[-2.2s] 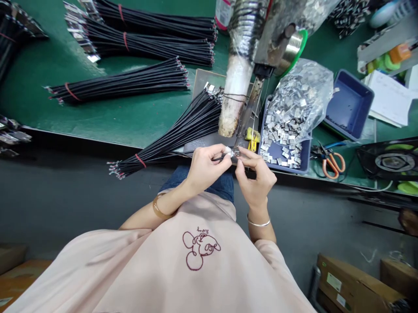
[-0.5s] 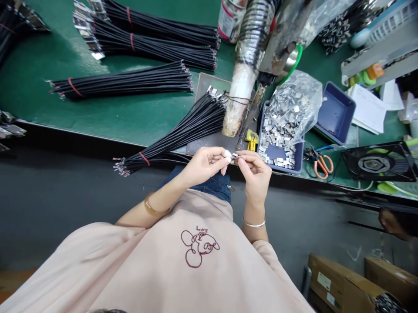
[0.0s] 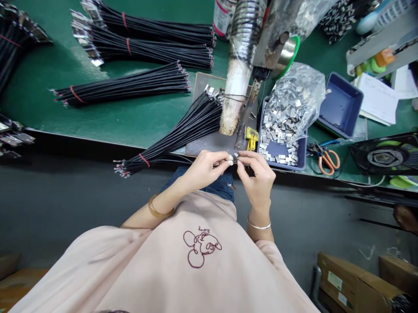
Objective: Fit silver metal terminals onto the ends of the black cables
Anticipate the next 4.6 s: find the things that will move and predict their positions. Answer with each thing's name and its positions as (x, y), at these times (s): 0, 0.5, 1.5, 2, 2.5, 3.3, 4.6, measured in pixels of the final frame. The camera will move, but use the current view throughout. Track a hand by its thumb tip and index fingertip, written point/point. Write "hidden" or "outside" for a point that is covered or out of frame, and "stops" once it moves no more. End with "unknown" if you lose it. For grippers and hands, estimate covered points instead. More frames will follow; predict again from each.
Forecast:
black cable: (214, 162) (211, 159) (214, 153) stops
silver metal terminal: (235, 157) (241, 152) (236, 150) stops
left hand: (232, 163)/(228, 170) (235, 159)/(230, 163) (232, 151)/(233, 153) (231, 152)/(233, 155) (230, 153)/(232, 156) (230, 154)/(234, 155) (232, 153)/(231, 157)
right hand: (240, 162)/(235, 161) (248, 161)/(244, 159) (238, 159)/(237, 158) stops

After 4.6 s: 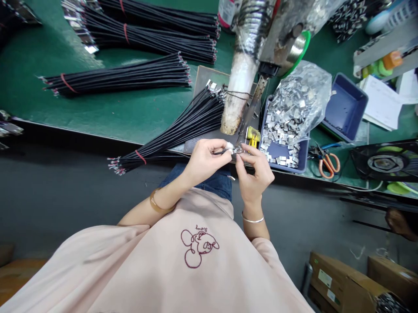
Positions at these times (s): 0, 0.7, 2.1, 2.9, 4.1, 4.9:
black cable: (216, 153) (214, 162) (212, 158) (213, 150) (216, 173) (201, 137)
left hand: (232, 153)/(231, 157) (227, 165)/(233, 165) (232, 158)/(231, 159) (236, 151)/(231, 153) (232, 175)/(234, 173) (211, 135)/(215, 140)
right hand: (239, 157)/(237, 157) (244, 155)/(247, 159) (268, 161)/(271, 157) (239, 159)/(238, 162) (306, 165)/(310, 160) (280, 147)/(282, 153)

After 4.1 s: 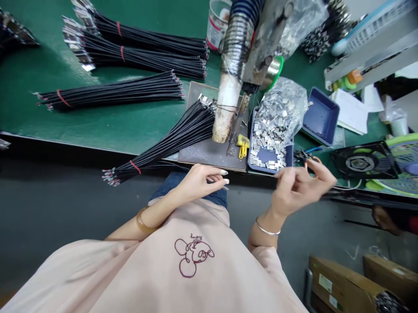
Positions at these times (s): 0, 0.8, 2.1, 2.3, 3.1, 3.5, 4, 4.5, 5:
black cable: (210, 179) (195, 146) (210, 174) (213, 181) (206, 168) (208, 173) (206, 165) (208, 166) (210, 167)
silver metal terminal: hidden hidden (259, 152) (255, 175) (250, 160) (244, 161) (230, 164) stops
left hand: (226, 180)/(227, 179) (204, 143)/(208, 148) (231, 182)/(226, 184) (227, 190)/(224, 192) (230, 173)/(225, 173) (230, 179)/(226, 183) (229, 167)/(222, 164) (228, 167)/(225, 169) (227, 167)/(224, 170)
right hand: (289, 167)/(293, 163) (268, 153)/(270, 158) (262, 159)/(258, 162) (270, 172)/(267, 176) (256, 168)/(255, 168) (247, 168)/(245, 167) (234, 166)/(232, 167) stops

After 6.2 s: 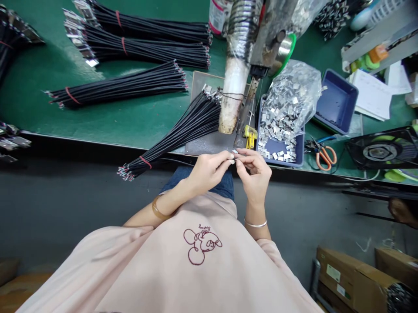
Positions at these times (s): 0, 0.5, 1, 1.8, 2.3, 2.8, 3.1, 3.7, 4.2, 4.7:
black cable: (216, 163) (214, 154) (215, 156) (214, 153) (217, 151) (217, 148) (217, 152) (217, 154) (213, 162) (214, 159)
silver metal terminal: (234, 154) (236, 154) (236, 153) (235, 151) (237, 150) (237, 146) (235, 148) (237, 153) (237, 161) (235, 153)
left hand: (231, 161)/(233, 165) (235, 157)/(231, 158) (232, 160)/(230, 162) (233, 153)/(231, 158) (231, 152)/(230, 155) (231, 149)/(231, 151) (230, 151)/(228, 156) (232, 155)/(228, 161) (232, 163)/(226, 175) (231, 158)/(235, 159)
right hand: (237, 160)/(235, 162) (241, 163)/(240, 163) (243, 159)/(244, 160) (240, 160)/(240, 161) (239, 159)/(238, 161) (237, 157)/(235, 158) (238, 155)/(237, 157) (239, 159)/(237, 159) (241, 154)/(243, 158) (253, 158)/(254, 157)

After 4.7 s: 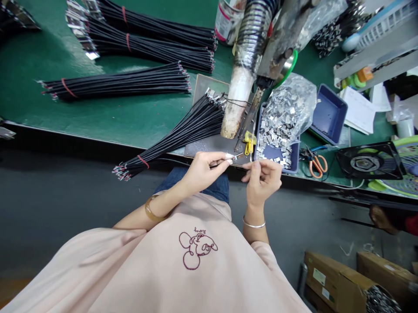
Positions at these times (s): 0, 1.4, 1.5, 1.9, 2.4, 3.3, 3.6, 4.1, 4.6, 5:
black cable: (214, 163) (215, 152) (215, 153) (217, 160) (209, 132) (204, 132) (214, 137) (216, 144) stops
silver metal terminal: (235, 157) (236, 154) (236, 153) (238, 163) hidden hidden (238, 141) (239, 148) stops
left hand: (232, 163)/(235, 163) (234, 154)/(230, 157) (234, 154)/(230, 158) (233, 166)/(230, 171) (215, 136)/(216, 138) (210, 135)/(212, 135) (215, 140)/(212, 142) (217, 147)/(213, 146) (214, 140)/(214, 144) (211, 134)/(213, 136)
right hand: (252, 164)/(253, 162) (238, 161)/(237, 163) (237, 163)/(237, 167) (247, 162)/(249, 163) (267, 167)/(267, 169) (263, 183)/(264, 186) (259, 181)/(261, 185) (254, 177)/(255, 180) (251, 172)/(250, 174) (249, 163)/(248, 166)

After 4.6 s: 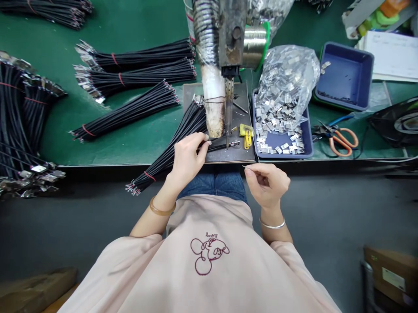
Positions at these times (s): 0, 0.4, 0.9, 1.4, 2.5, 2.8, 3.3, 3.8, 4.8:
black cable: hidden hidden hidden (217, 157) (207, 153) (206, 154) (209, 155) (219, 164) (213, 164)
silver metal terminal: hidden hidden hidden hidden hidden hidden hidden (280, 142) (232, 156)
left hand: (207, 142)/(208, 146) (203, 138)/(206, 138) (217, 152)/(217, 148) (215, 157)/(218, 158) (215, 148)/(217, 155) (217, 151)/(218, 154) (217, 152)/(218, 153) (227, 166)/(227, 165) (230, 161)/(229, 163)
right hand: (246, 166)/(245, 169) (245, 158)/(245, 161) (253, 164)/(251, 165) (285, 145)/(290, 147) (282, 139)/(282, 142) (280, 140)/(282, 142) (284, 139)/(282, 141) (280, 142)/(279, 147) (235, 159)/(233, 161)

